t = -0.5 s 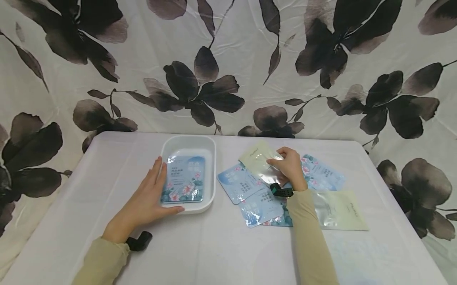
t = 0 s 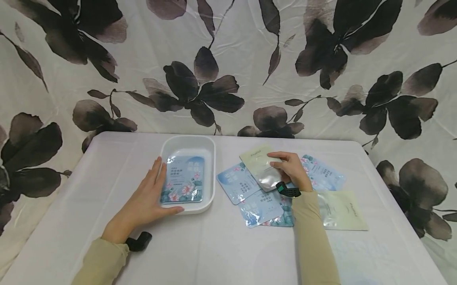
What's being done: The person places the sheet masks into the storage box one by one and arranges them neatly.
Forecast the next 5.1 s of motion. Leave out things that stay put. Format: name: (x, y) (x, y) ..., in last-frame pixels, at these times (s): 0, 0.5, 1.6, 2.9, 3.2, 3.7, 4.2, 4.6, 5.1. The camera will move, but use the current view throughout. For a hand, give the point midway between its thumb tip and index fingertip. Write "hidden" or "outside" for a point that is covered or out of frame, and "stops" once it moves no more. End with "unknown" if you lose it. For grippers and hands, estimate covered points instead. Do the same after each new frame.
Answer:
pale green and silver sheet mask packet: (264, 167) (261, 163) (250, 152) (217, 158) (202, 164) (191, 174) (187, 178) (182, 175) (182, 178)
right hand: (262, 158) (261, 156) (253, 149) (224, 153) (211, 159) (199, 169) (195, 173) (190, 175) (189, 170)

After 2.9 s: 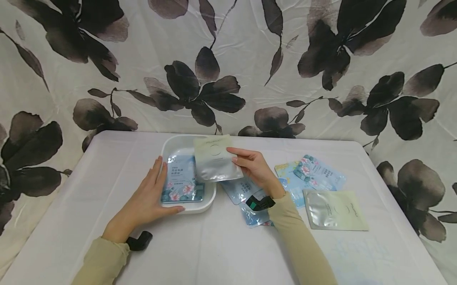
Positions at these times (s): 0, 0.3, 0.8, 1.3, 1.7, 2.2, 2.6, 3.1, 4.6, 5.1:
pale green and silver sheet mask packet: (217, 158) (202, 165) (191, 175) (187, 178) (182, 176) (182, 178) stops
right hand: (225, 154) (212, 160) (199, 169) (195, 174) (190, 176) (189, 170) (190, 168) (193, 162) (230, 174) (235, 173)

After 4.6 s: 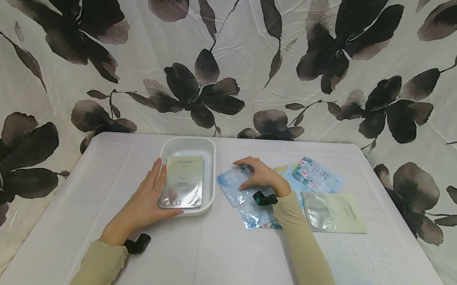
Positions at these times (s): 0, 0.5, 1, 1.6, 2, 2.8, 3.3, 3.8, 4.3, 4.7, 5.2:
blue floral sheet mask packet: (243, 182) (247, 183) (249, 176) (252, 164) (253, 162) (252, 157) (246, 153) (239, 150) (223, 154) (205, 163) (189, 174)
right hand: (230, 175) (235, 174) (242, 169) (253, 155) (255, 153) (256, 151) (250, 148) (246, 144) (231, 148) (213, 158) (197, 171)

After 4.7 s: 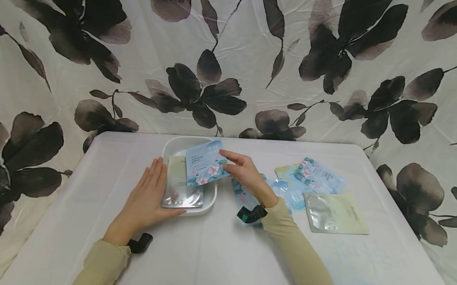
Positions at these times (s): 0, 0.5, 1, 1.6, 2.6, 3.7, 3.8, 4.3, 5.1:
blue floral sheet mask packet: (206, 163) (191, 174) (185, 178) stops
blue floral sheet mask packet: (254, 199) (254, 199) (254, 199) (254, 199) (254, 199) (254, 197) (254, 195) (252, 181) (246, 169)
right hand: (214, 158) (199, 171) (196, 172) (196, 170) (236, 166) (245, 183) (245, 182) (245, 164) (247, 158)

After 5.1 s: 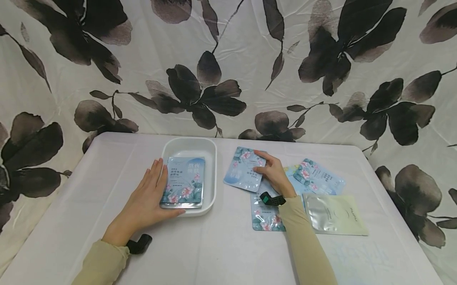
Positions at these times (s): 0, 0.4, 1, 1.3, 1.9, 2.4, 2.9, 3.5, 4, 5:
blue floral sheet mask packet: (246, 169) (244, 164) (233, 162) (219, 163) (195, 170) (182, 175) (182, 177) stops
right hand: (247, 159) (249, 155) (239, 153) (226, 151) (198, 153) (186, 163) (186, 165) (205, 155) (243, 154) (264, 190)

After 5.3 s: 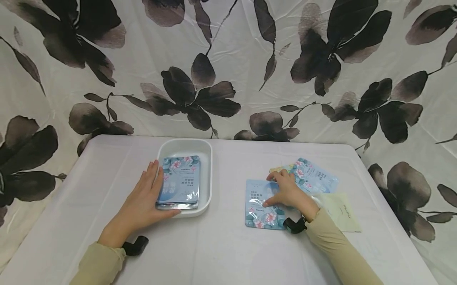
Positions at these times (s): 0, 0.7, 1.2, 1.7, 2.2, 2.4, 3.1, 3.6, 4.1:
blue floral sheet mask packet: (266, 204) (264, 203) (257, 195) (248, 184) (241, 171) (233, 165) (195, 166) (179, 177) (178, 180)
right hand: (258, 191) (253, 189) (250, 182) (242, 172) (235, 160) (227, 155) (190, 154) (177, 166) (175, 168)

